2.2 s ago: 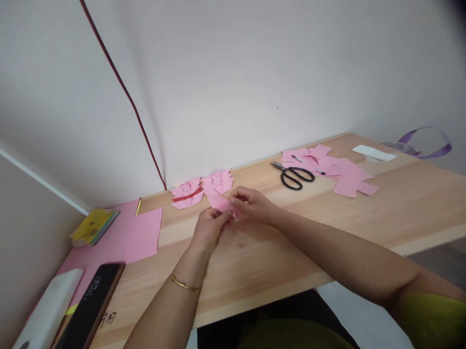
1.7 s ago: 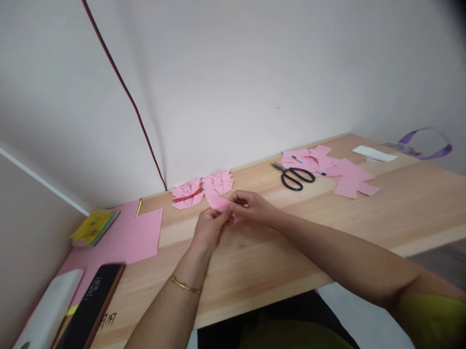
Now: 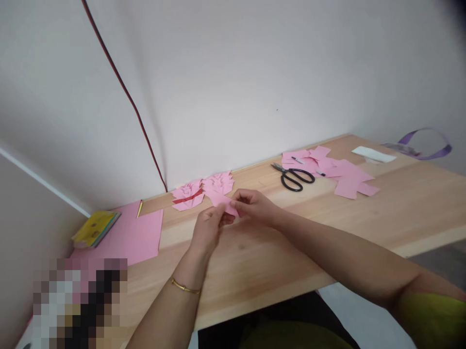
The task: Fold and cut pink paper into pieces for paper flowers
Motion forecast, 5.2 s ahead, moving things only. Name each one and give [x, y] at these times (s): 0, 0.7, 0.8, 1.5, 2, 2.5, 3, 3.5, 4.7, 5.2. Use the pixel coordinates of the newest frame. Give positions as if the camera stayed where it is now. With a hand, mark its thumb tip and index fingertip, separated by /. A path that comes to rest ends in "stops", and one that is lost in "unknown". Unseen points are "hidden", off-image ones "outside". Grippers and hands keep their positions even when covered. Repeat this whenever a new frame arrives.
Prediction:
folded pink paper strip: [225, 204] [233, 209] [237, 213] [240, 215] [240, 214] [238, 216] [237, 216] [237, 216] [229, 204] [226, 200]
left hand: [225, 204]/[230, 213] [236, 218]/[236, 221] [235, 219]/[241, 217] [241, 228]/[244, 231] [241, 227]/[244, 231] [236, 228]/[237, 236] [234, 230]/[234, 238] [233, 231]/[233, 235] [231, 214]/[228, 215] [224, 205]/[221, 208]
right hand: [230, 204]/[235, 209] [238, 209]/[243, 212] [239, 212]/[243, 216] [246, 220]/[249, 221] [247, 218]/[249, 218] [251, 219]/[250, 220] [245, 219]/[249, 219] [253, 220]/[253, 219] [238, 212]/[239, 206] [232, 206]/[229, 208]

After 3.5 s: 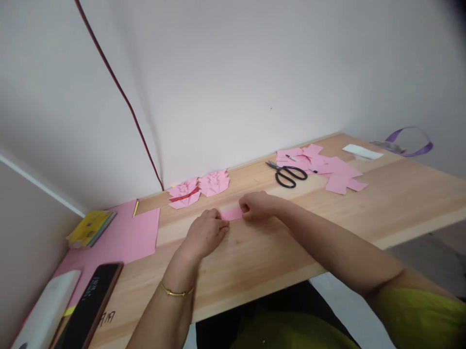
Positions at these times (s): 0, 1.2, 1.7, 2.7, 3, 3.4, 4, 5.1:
folded pink paper strip: [232, 213] [225, 201] [221, 197] [220, 196] [218, 201] [216, 202] [215, 204] [212, 205]
left hand: [228, 227]/[229, 232] [226, 211]/[224, 212] [219, 202]/[217, 205] [213, 199]/[218, 202] [221, 203]/[221, 203] [220, 203]/[217, 203] [223, 206]/[222, 201] [218, 205]/[215, 198]
right hand: [248, 216]/[248, 215] [233, 208]/[234, 203] [227, 203]/[224, 205] [227, 199]/[228, 204] [226, 204]/[229, 208] [227, 200]/[229, 201] [228, 200]/[228, 200] [226, 209]/[220, 204]

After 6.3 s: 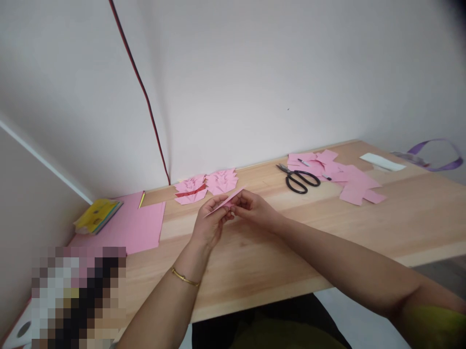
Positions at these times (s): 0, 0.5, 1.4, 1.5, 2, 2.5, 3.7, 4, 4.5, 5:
left hand: [231, 207]/[227, 198] [233, 213]/[231, 202] [229, 203]/[232, 200] [229, 203]/[233, 201] [227, 203]/[235, 204] [235, 207]/[238, 209] [235, 209]/[236, 216] [238, 210]/[237, 209] [236, 209]/[233, 207] [235, 209]/[233, 208]

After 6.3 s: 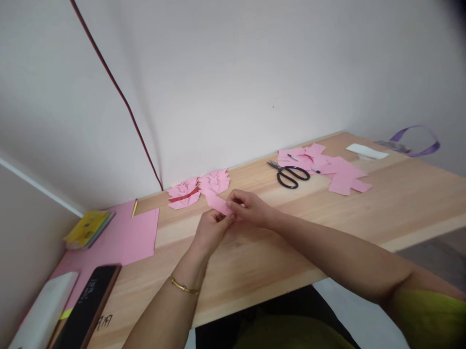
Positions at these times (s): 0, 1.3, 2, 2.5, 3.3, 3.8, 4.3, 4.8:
folded pink paper strip: [221, 205] [236, 214] [242, 215] [237, 216] [238, 214] [235, 216] [234, 216] [238, 216]
left hand: [236, 214]/[235, 217] [237, 226]/[239, 229] [240, 227]/[241, 231] [237, 228]/[238, 234] [237, 220]/[231, 225] [227, 222]/[226, 226] [226, 222]/[225, 226] [226, 222]/[224, 223]
right hand: [228, 204]/[232, 209] [244, 218]/[245, 220] [256, 215]/[254, 215] [249, 219]/[248, 219] [248, 219]/[248, 220] [250, 219]/[249, 220] [243, 220]/[248, 218] [256, 219]/[257, 211]

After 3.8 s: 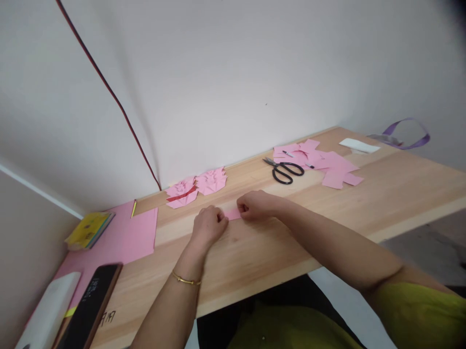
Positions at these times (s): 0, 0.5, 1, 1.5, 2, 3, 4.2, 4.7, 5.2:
folded pink paper strip: [232, 213] [231, 213] [235, 213] [229, 214] [220, 204] [216, 203] stops
left hand: [224, 219]/[223, 223] [223, 219]/[223, 223] [224, 219]/[222, 220] [224, 220]/[220, 215] [225, 207]/[223, 204] [223, 205]/[221, 203] [222, 204]/[220, 204] [222, 205]/[222, 206] [224, 205]/[225, 203]
right hand: [246, 216]/[246, 216] [239, 216]/[244, 215] [252, 216]/[253, 207] [241, 217]/[238, 208] [229, 207]/[233, 206] [227, 203]/[230, 205] [227, 202]/[229, 201] [225, 203]/[227, 205] [226, 206]/[229, 208]

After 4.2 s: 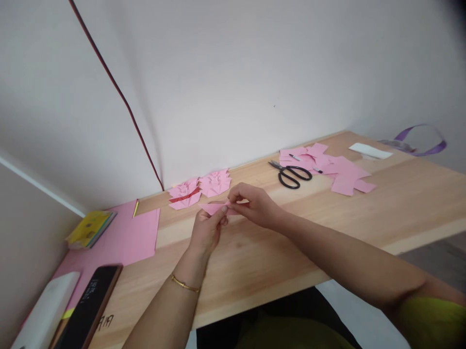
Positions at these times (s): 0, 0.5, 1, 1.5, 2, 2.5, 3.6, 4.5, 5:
folded pink paper strip: [222, 208] [221, 208] [221, 209] [224, 211] [224, 212] [222, 218] [228, 210] [237, 218] [235, 216]
left hand: [227, 208]/[225, 207] [227, 208]/[227, 209] [229, 209]/[230, 206] [227, 208]/[227, 211] [225, 207]/[226, 210] [224, 207]/[228, 203] [230, 209]/[225, 206] [226, 210]/[228, 212] [235, 223]/[239, 226]
right hand: [232, 205]/[234, 205] [231, 207]/[232, 208] [231, 209]/[235, 212] [233, 211]/[232, 213] [235, 211]/[235, 214] [233, 204]/[231, 207] [235, 206]/[237, 210] [242, 209]/[246, 215] [233, 209]/[234, 211]

